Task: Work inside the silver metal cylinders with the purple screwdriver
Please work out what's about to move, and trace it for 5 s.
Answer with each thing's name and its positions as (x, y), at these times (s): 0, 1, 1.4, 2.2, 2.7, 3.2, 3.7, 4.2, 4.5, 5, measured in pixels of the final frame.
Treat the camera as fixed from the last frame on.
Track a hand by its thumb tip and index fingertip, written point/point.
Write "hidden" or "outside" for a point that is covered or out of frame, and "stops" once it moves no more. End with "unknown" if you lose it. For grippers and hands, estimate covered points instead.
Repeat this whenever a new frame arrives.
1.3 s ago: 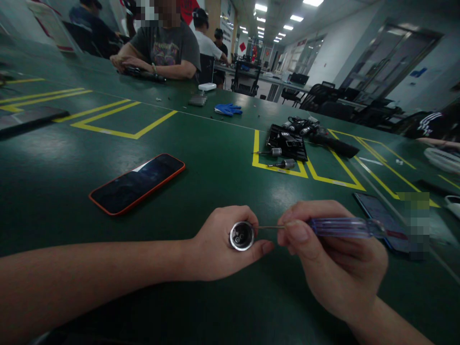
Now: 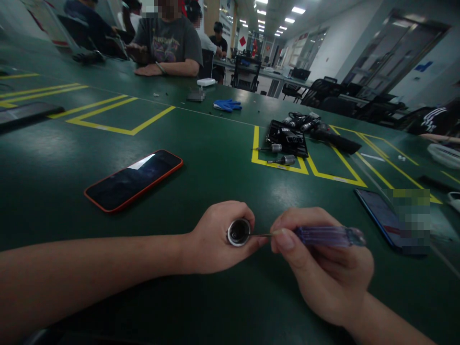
right hand: (277, 239)/(280, 245) (278, 240)/(277, 239) (290, 232)/(290, 232) (278, 226)/(278, 236) (274, 250)/(268, 266) (279, 224)/(277, 239) (275, 248)/(275, 266) (284, 212)/(284, 228) (278, 250)/(275, 267) (287, 217)/(286, 228)

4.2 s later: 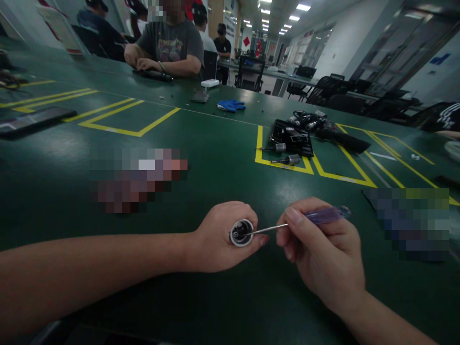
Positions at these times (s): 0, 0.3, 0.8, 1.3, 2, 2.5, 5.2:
left hand: (263, 237)/(251, 237) (266, 238)/(251, 238) (265, 236)/(251, 236) (264, 235)/(251, 235) (265, 237)/(252, 237) (268, 239)/(252, 236) (310, 153)/(304, 146)
right hand: (288, 213)/(288, 229) (282, 251)/(279, 269) (291, 217)/(290, 229) (290, 218)/(290, 231) (289, 212)/(288, 227) (308, 201)/(307, 213) unknown

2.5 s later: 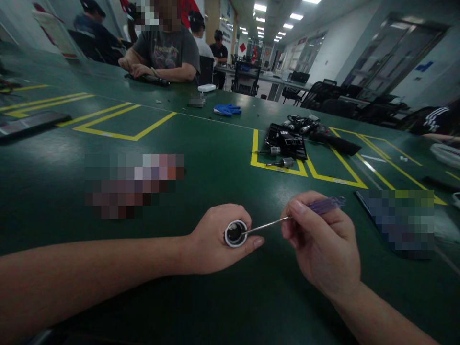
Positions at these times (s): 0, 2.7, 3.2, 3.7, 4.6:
left hand: (258, 239)/(244, 237) (301, 157)/(296, 150) (305, 153)/(301, 143) (302, 162)/(299, 151) (281, 219)/(291, 203)

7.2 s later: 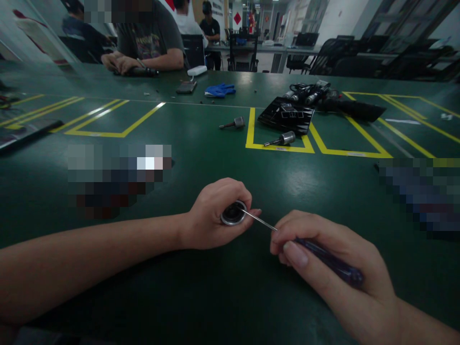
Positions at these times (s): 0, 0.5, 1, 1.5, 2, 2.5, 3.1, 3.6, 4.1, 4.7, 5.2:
left hand: (256, 215)/(247, 213) (255, 210)/(246, 209) (254, 204)/(245, 203) (254, 204)/(245, 200) (247, 202)/(241, 190) (242, 207)/(227, 201) (237, 203)/(217, 203) (235, 204)/(221, 205) (238, 204)/(224, 205) stops
right hand: (288, 251)/(277, 258) (290, 271)/(272, 282) (280, 270)/(267, 285) (279, 271)/(263, 280) (270, 224)/(264, 228) (238, 257)/(214, 262) (251, 229)/(236, 234) (253, 227)/(238, 232) (256, 234)/(238, 237) (262, 212)/(250, 214) (256, 222)/(244, 226)

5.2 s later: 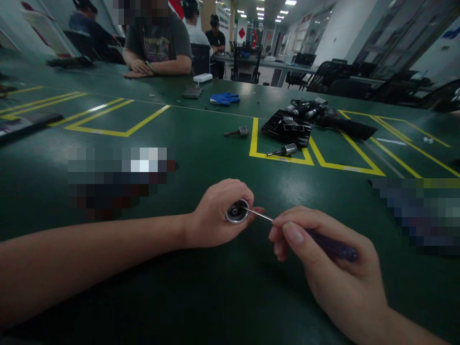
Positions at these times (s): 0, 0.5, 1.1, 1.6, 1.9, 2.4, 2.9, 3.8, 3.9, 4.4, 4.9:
left hand: (257, 212)/(247, 215) (258, 213)/(249, 214) (258, 212)/(248, 215) (257, 213)/(248, 215) (258, 213)/(247, 215) (261, 214)/(247, 215) (262, 215)/(247, 214) (263, 215)/(247, 215) (263, 215)/(247, 214) (262, 216)/(247, 216) (255, 223)/(251, 226)
right hand: (284, 231)/(275, 235) (290, 217)/(280, 225) (291, 213)/(282, 221) (289, 223)/(281, 231) (292, 237)/(282, 245) (282, 258)/(267, 261) (277, 265)/(264, 269) (276, 273)/(262, 279) (273, 274)/(258, 276) (274, 278)/(263, 280) (277, 276)/(271, 292)

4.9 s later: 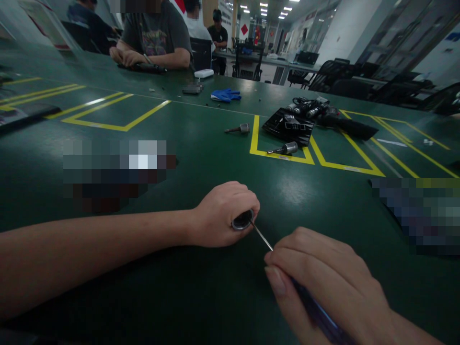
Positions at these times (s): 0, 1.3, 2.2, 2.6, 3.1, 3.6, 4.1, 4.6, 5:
right hand: (278, 272)/(271, 288) (290, 230)/(285, 251) (307, 223)/(296, 242) (296, 230)/(287, 252) (300, 236)/(292, 261) (295, 212)/(286, 232) (307, 226)/(294, 240) (302, 206)/(296, 226) (303, 223)/(293, 241)

